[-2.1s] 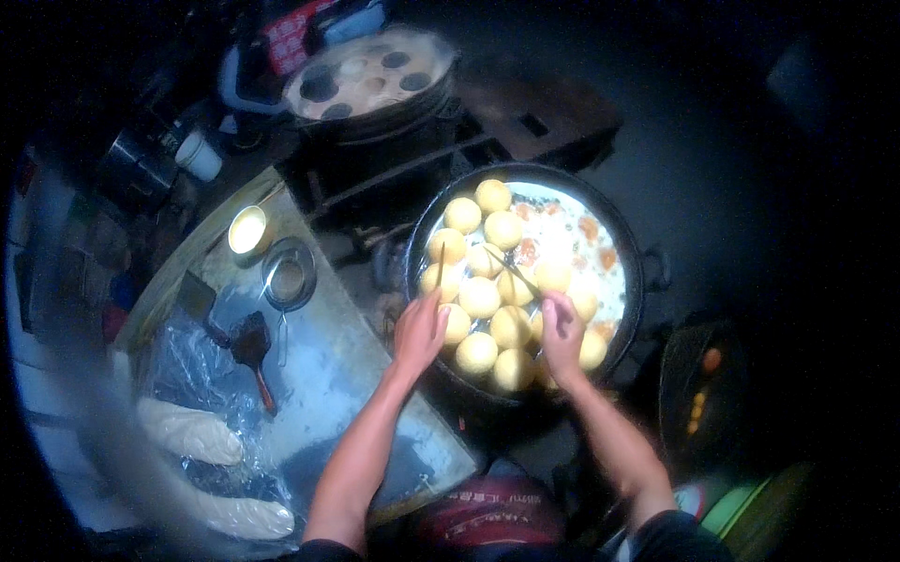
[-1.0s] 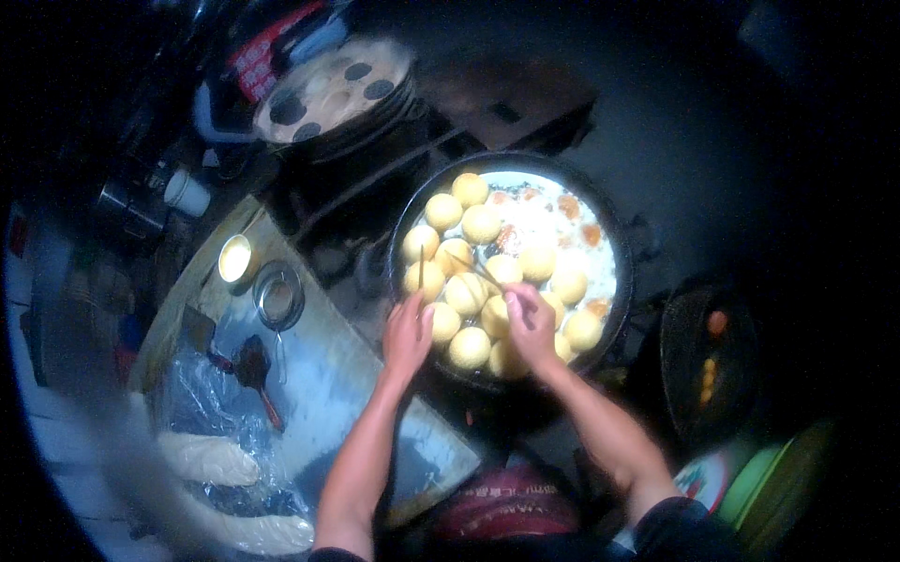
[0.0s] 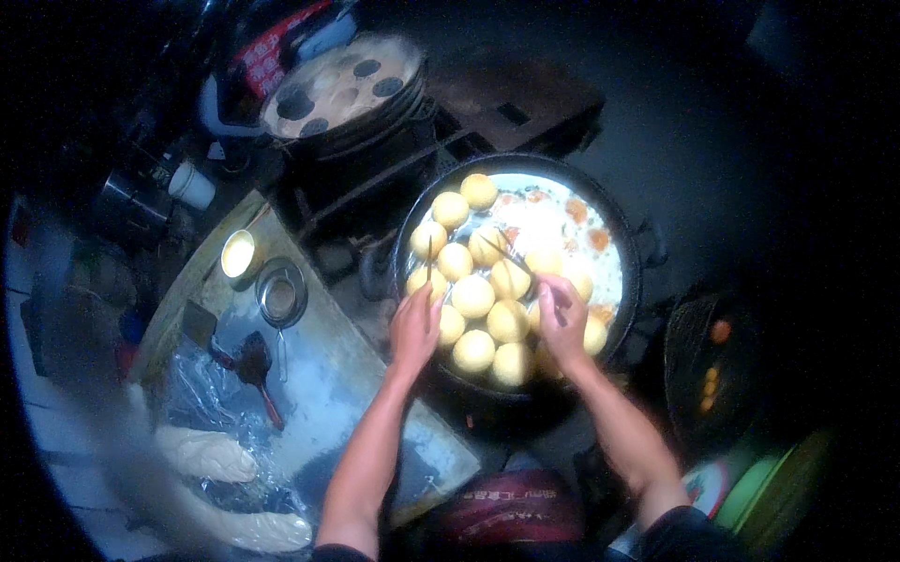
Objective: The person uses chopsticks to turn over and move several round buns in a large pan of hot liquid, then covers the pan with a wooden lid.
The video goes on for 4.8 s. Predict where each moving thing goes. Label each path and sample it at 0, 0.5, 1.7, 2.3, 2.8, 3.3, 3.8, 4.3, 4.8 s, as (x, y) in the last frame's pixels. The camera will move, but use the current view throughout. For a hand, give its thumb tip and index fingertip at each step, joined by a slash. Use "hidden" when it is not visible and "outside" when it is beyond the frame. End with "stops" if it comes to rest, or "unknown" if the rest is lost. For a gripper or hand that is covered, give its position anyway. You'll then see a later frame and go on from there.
pair of wooden chopsticks: (512, 257) (511, 262) (521, 258) (533, 256) (519, 248) (494, 249) (519, 258) (529, 321) (533, 321)
single wooden chopstick: (429, 263) (428, 269) (442, 280) (444, 281) (428, 268) (412, 271) (403, 295) (445, 313) (432, 318)
left hand: (438, 304)/(430, 286) (436, 311)/(427, 292) (443, 320)/(437, 303) (449, 323)/(443, 302) (434, 309)/(426, 289) (419, 291)/(410, 278) (412, 323)/(402, 306) (442, 361)/(436, 339) (434, 367)/(427, 345)
right hand: (538, 289)/(535, 278) (539, 288)/(536, 281) (545, 284)/(542, 275) (559, 271)/(556, 264) (551, 267)/(547, 261) (513, 264)/(510, 257) (553, 286)/(548, 276) (550, 346)/(549, 334) (551, 344)/(550, 331)

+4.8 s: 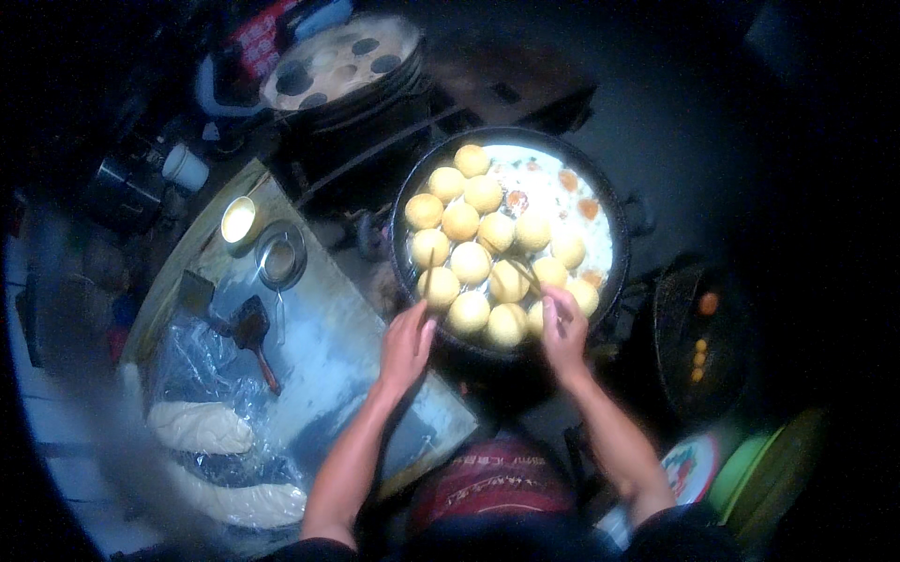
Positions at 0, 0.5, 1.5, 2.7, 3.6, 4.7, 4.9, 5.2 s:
pair of wooden chopsticks: (527, 277) (521, 255) (525, 256) (548, 270) (561, 244) (542, 267) (565, 275) (589, 265)
single wooden chopstick: (429, 275) (427, 279) (477, 311) (462, 315) (510, 261) (513, 244) (527, 247) (535, 264)
round yellow bun: (495, 232) (493, 232) (500, 248) (518, 249) (524, 220) stops
left hand: (431, 323)/(425, 302) (433, 322)/(425, 301) (476, 354)/(470, 331) (462, 363)/(457, 339) (504, 305)/(501, 282) (505, 288)/(503, 266) (514, 295)/(514, 272) (519, 307)/(520, 287)
right hand: (544, 299)/(543, 287) (542, 286)/(539, 276) (553, 281)/(550, 274) (574, 298)/(571, 290) (583, 270)/(580, 263) (560, 298)/(560, 286) (589, 295)/(587, 284) (605, 295)/(604, 287)

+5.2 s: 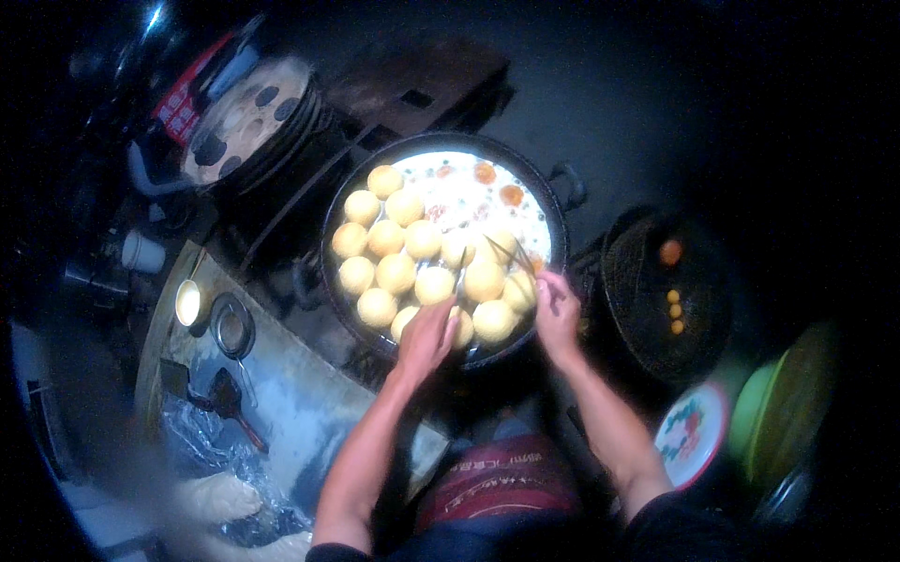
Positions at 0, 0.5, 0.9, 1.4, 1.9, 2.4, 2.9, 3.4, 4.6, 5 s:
pair of wooden chopsticks: (516, 259) (513, 262) (509, 271) (501, 273) (540, 311) (520, 336) (510, 321) (499, 329) (539, 345) (540, 333)
single wooden chopstick: (460, 273) (446, 270) (445, 273) (478, 284) (477, 267) (470, 270) (467, 275) (439, 288) (491, 292) (469, 315)
round yellow bun: (495, 244) (483, 248) (482, 255) (473, 253) (474, 256) (473, 257) (472, 261) hidden hidden hidden
round yellow bun: (519, 291) (519, 291) (519, 291) (519, 291) (509, 294) (505, 292) (494, 292) hidden (504, 296) (499, 293)
left hand: (455, 319)/(451, 299) (449, 316)/(443, 294) (448, 320)/(442, 299) (470, 333)/(468, 311) (475, 310)/(472, 290) (465, 312)/(462, 293) (465, 314)/(464, 295) (433, 314)/(432, 299) (483, 330)/(478, 311) (468, 359)/(464, 339)
right hand: (540, 284)/(538, 275) (540, 291)/(537, 281) (533, 299)/(532, 289) (528, 297)/(526, 289) (575, 345)/(573, 335) (548, 372)/(547, 360) (542, 358)/(540, 345) (515, 354)/(512, 343) (559, 361)/(558, 352) (560, 355)/(560, 344)

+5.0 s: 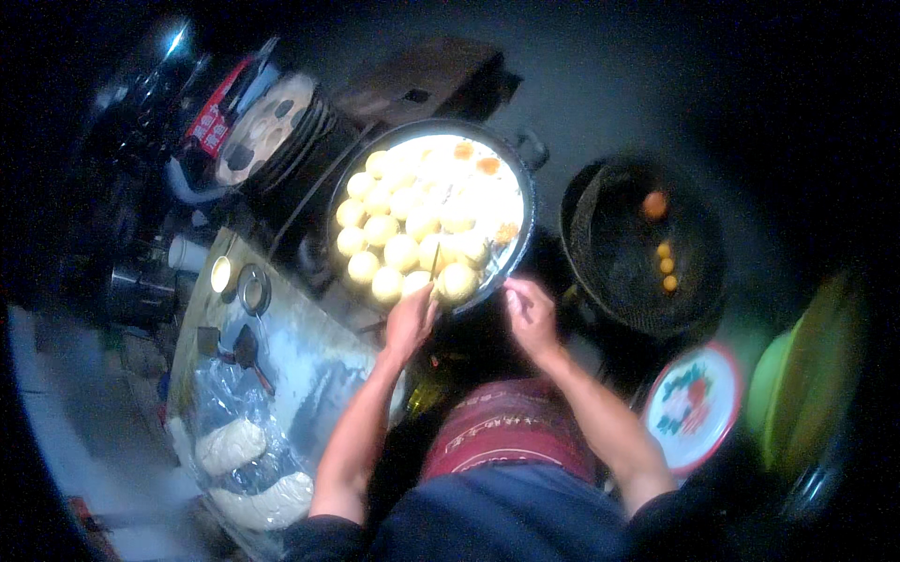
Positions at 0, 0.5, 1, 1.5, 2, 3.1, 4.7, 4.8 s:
pair of wooden chopsticks: (488, 273) (484, 298) (461, 302) (453, 306) (442, 311) (478, 307) (497, 294) (496, 293)
single wooden chopstick: (435, 264) (440, 281) (429, 310) (404, 315) (396, 314) (416, 312) (424, 315) (425, 315)
left hand: (435, 304)/(431, 286) (437, 324)/(430, 306) (434, 352)/(425, 332) (416, 361)/(407, 341) (407, 363)/(398, 343) (424, 358)/(416, 337) (426, 364)/(420, 343) (427, 366)/(421, 344)
right hand: (511, 295)/(509, 284) (511, 316)/(507, 306) (488, 330)/(485, 319) (478, 332)/(475, 320) (471, 335)/(468, 324) (513, 331)/(508, 321) (529, 312)/(522, 306) (530, 309)/(523, 303)

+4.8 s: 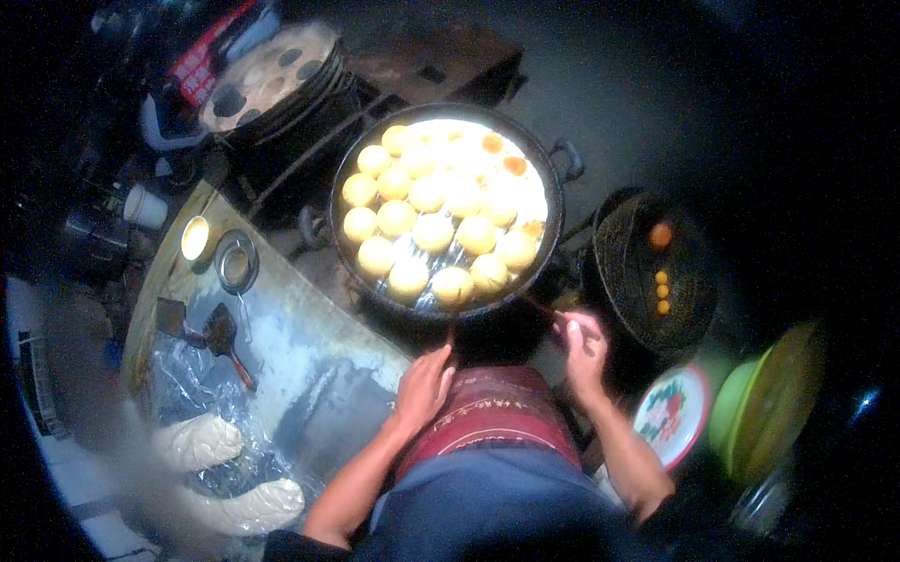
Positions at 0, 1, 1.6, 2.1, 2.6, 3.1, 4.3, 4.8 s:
pair of wooden chopsticks: (534, 302) (504, 291) (502, 291) (500, 293) (498, 294) (510, 302) (531, 255) (519, 231)
single wooden chopstick: (453, 316) (392, 297) (399, 300) (402, 301) (404, 299) (405, 297) (479, 312) (475, 311)
round yellow bun: (489, 273) (469, 278) stops
left hand: (451, 371)/(446, 347) (404, 344)/(394, 322) (410, 351)/(400, 327) (410, 352)/(401, 328) (409, 350)/(401, 329) (408, 348)/(399, 327) (469, 360)/(468, 336) (468, 364)/(465, 339)
right hand: (568, 322)/(561, 315) (544, 310)/(537, 306) (540, 311)/(533, 305) (536, 312)/(530, 306) (536, 322)/(529, 313) (552, 325)/(545, 320) (560, 287)/(557, 276) (538, 265)/(537, 253)

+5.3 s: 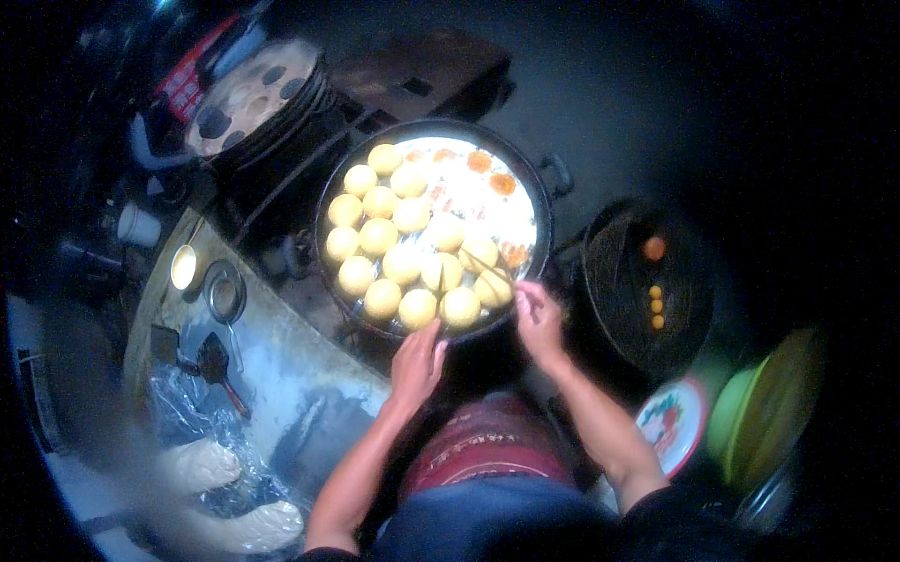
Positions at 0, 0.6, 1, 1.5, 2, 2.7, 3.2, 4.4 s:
pair of wooden chopsticks: (492, 271) (475, 280) (459, 254) (428, 218) (440, 233) (507, 261) (534, 270) (534, 244)
single wooden chopstick: (439, 292) (445, 311) (437, 301) (466, 307) (426, 306) (447, 229) (501, 242) (481, 241)
left hand: (444, 345)/(438, 322) (453, 352)/(446, 331) (443, 352)/(436, 330) (467, 355)/(461, 334) (430, 355)/(421, 331) (441, 281)/(437, 259) (495, 274)/(495, 258) (478, 269)/(473, 257)
right hand: (519, 297)/(517, 287) (506, 306)/(502, 296) (476, 278)/(472, 267) (454, 235)/(452, 228) (451, 263)/(448, 252) (537, 295)/(535, 284) (569, 290)/(564, 283) (561, 262)/(556, 255)

